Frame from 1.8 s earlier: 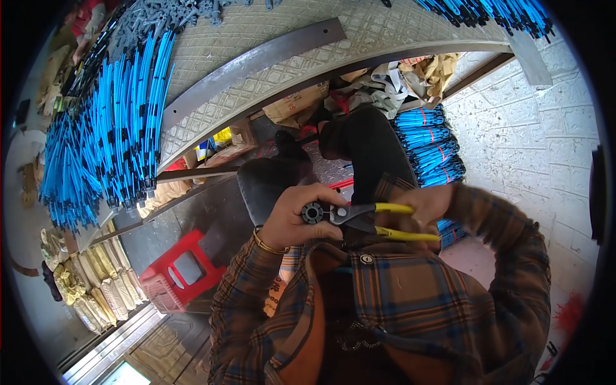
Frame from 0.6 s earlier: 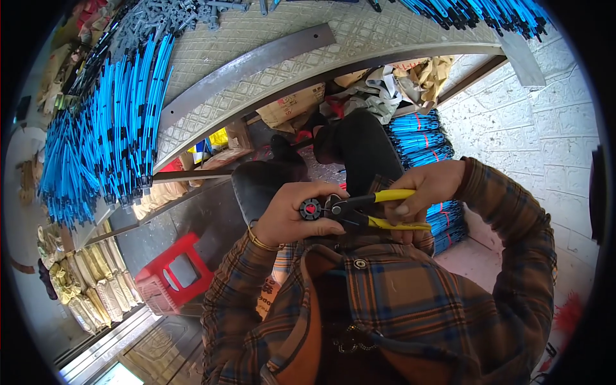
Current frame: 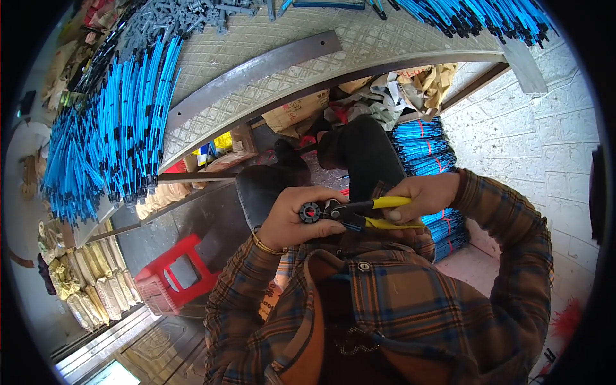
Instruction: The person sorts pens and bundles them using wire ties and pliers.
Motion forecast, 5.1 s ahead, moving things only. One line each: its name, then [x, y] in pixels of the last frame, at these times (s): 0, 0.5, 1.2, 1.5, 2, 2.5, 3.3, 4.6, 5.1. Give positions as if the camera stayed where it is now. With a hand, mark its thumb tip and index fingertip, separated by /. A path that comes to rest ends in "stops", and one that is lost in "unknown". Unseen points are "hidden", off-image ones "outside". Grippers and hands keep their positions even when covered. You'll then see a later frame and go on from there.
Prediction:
yellow-handled pliers: [370, 212] [373, 223] [262, 95] [199, 90] [335, 229] [310, 202] [321, 209] [386, 219] [371, 226]
bundle of blue ribs with black tips: [322, 219] [316, 236] [298, 266] [277, 284] [289, 297] [281, 244] [282, 230] [299, 283] [292, 260]
left hand: [340, 233]/[343, 202] [338, 238]/[341, 219] [298, 244]/[305, 201] [262, 262]/[283, 220] [279, 292]/[288, 235] [290, 239]/[281, 227] [291, 224]/[284, 209] [320, 278]/[315, 257] [315, 260]/[311, 230]
right hand: [389, 220]/[386, 229] [391, 244]/[387, 228] [304, 170]/[263, 115] [246, 209]/[229, 160] [331, 246]/[330, 233] [319, 225]/[312, 208] [346, 226]/[328, 212] [399, 234]/[382, 233] [381, 247]/[363, 224]

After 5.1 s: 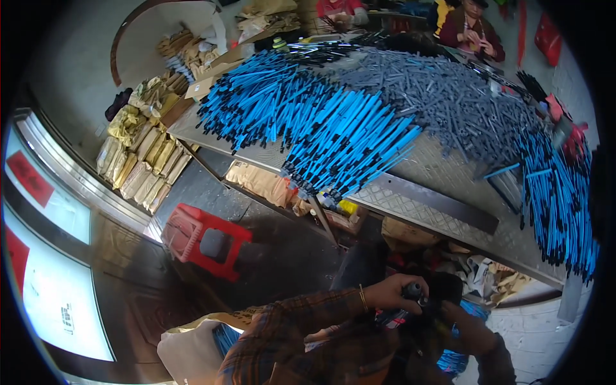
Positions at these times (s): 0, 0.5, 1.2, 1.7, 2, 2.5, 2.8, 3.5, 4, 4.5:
yellow-handled pliers: [443, 321] [445, 286] [448, 305] [452, 304] [457, 287] [448, 305] [466, 297] [471, 293] [459, 297] [469, 294]
bundle of blue ribs with black tips: [399, 308] [410, 287] [422, 292] [425, 292] [423, 288] [423, 292] stops
left hand: [415, 315]/[425, 299] [416, 298]/[424, 281] [423, 300]/[432, 282] [422, 303]/[431, 286] [426, 294]/[430, 277] [422, 307]/[436, 290] [423, 308]/[437, 295] [423, 306]/[430, 292] [426, 299]/[430, 290] [430, 296]/[433, 286]
right hand: [440, 335]/[438, 318] [440, 323]/[437, 305] [446, 326]/[429, 324] [448, 326]/[427, 321] [443, 318]/[442, 301] [443, 322]/[433, 330] [458, 314]/[450, 323] [460, 312]/[453, 321] [444, 320]/[437, 314] [451, 314]/[453, 312]

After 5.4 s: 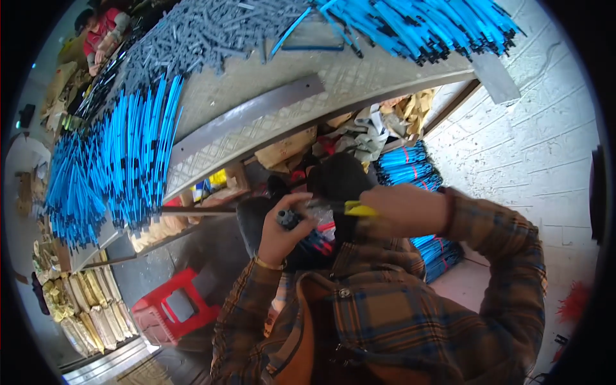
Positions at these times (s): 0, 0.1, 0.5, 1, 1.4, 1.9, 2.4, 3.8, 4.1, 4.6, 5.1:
yellow-handled pliers: [348, 208] [351, 205] [339, 200] [362, 67] stops
bundle of blue ribs with black tips: [310, 237] [307, 233] [305, 230] [265, 240] [265, 248] [295, 259] [279, 282] [213, 302] [254, 281] [323, 198] [281, 225]
left hand: [314, 221]/[309, 202] [313, 219]/[310, 200] [314, 218]/[312, 200] [260, 224]/[252, 208] [147, 241]/[157, 225] [225, 247]/[241, 237] [262, 286]/[272, 283] [195, 302]/[204, 297] [236, 282]/[245, 276] [304, 192]/[309, 185] [261, 225]/[263, 216]
right hand: [370, 225]/[368, 209] [371, 224]/[370, 208] [368, 220]/[365, 198] [381, 95]/[378, 68] [319, 210]/[299, 187] [303, 285]/[283, 262] [299, 295]/[275, 263] [233, 305]/[228, 288] [274, 291]/[267, 283] [337, 210]/[320, 201] [294, 232]/[282, 219]

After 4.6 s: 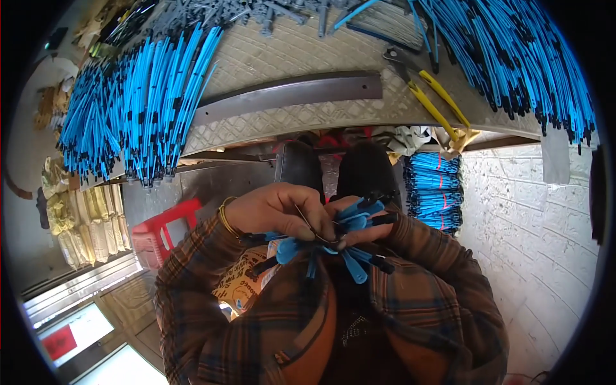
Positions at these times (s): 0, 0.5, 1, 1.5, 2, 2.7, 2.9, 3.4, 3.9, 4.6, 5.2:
bundle of blue ribs with black tips: [329, 241] [283, 247] [267, 249] [310, 243] [317, 248] [279, 257] [277, 252] [273, 248] [273, 251] [275, 255] [277, 261]
gray notched plastic hub: hidden hidden hidden hidden [280, 38] [265, 216] [259, 225] [262, 236] [264, 239] [262, 246] [265, 254]
left hand: [312, 238]/[319, 233] [264, 248]/[269, 241] [246, 257]/[253, 248] [258, 31]/[263, 14] [269, 50]/[280, 39] [260, 225]/[266, 211] [257, 233]/[264, 222] [257, 239]/[262, 230] [258, 239]/[261, 231] [257, 265]/[260, 238] [264, 264]/[260, 243]
right hand: [339, 251]/[328, 232] [294, 252]/[288, 234] [275, 252]/[266, 237] [311, 256]/[307, 247] [320, 258]/[317, 250] [285, 260]/[283, 253] [280, 257]/[275, 245] [280, 251]/[273, 230] [279, 251]/[273, 237] [279, 254]/[271, 237] [282, 258]/[278, 244]

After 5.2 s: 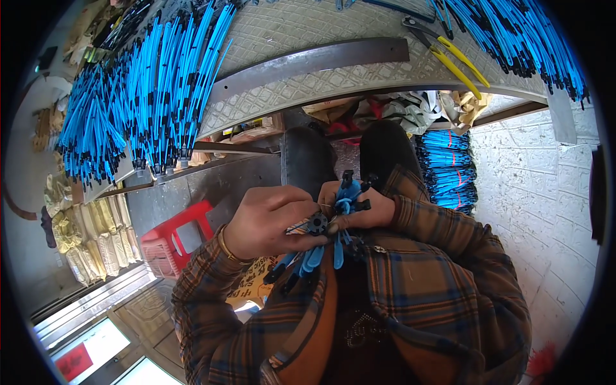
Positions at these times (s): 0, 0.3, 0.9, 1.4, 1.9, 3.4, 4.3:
bundle of blue ribs with black tips: [329, 233] [330, 232] [330, 227] [330, 229] [329, 242] [335, 249] [326, 227]
gray notched plastic hub: [317, 223] [317, 220] [318, 218] [324, 222] [326, 236] [335, 249] [329, 224]
left hand: [315, 237]/[313, 209] [322, 232]/[315, 209] [321, 229]/[315, 205] [319, 236]/[319, 215] [317, 245]/[298, 203] [317, 262]/[319, 221] [305, 192]/[296, 140]
right hand: [331, 230]/[325, 216] [331, 230]/[321, 211] [336, 215]/[319, 208] [337, 221]/[323, 211] [338, 235]/[320, 222] [338, 249]/[331, 239] [334, 226]/[319, 211]

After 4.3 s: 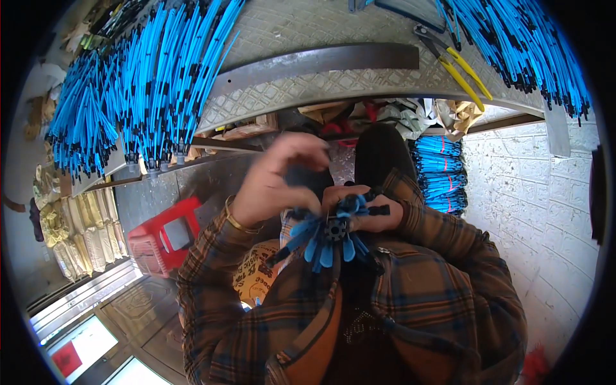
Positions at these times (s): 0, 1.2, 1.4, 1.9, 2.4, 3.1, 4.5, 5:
yellow-handled pliers: [450, 62] [450, 62] [450, 62] [450, 62] [450, 62] [450, 62] [387, 156] [369, 148]
bundle of blue ribs with black tips: [332, 233] [281, 178] [292, 178] [304, 177] [305, 174] [309, 178] [314, 169] [314, 163]
gray notched plastic hub: [335, 230] [280, 176] [292, 176] [301, 177] [299, 178] [306, 183] [307, 172] [306, 168]
left hand: [316, 197]/[311, 144] [288, 185]/[276, 162] [298, 190]/[291, 165] [314, 187]/[306, 164] [318, 176]/[311, 166] [327, 191]/[315, 174] [338, 194]/[332, 166] [337, 189]/[332, 159]
right hand: [340, 232]/[325, 217] [318, 187]/[307, 167] [322, 182]/[315, 174] [322, 187]/[317, 176] [327, 184]/[322, 174] [342, 200]/[325, 182] [420, 152]/[414, 138] [404, 137]/[394, 120]

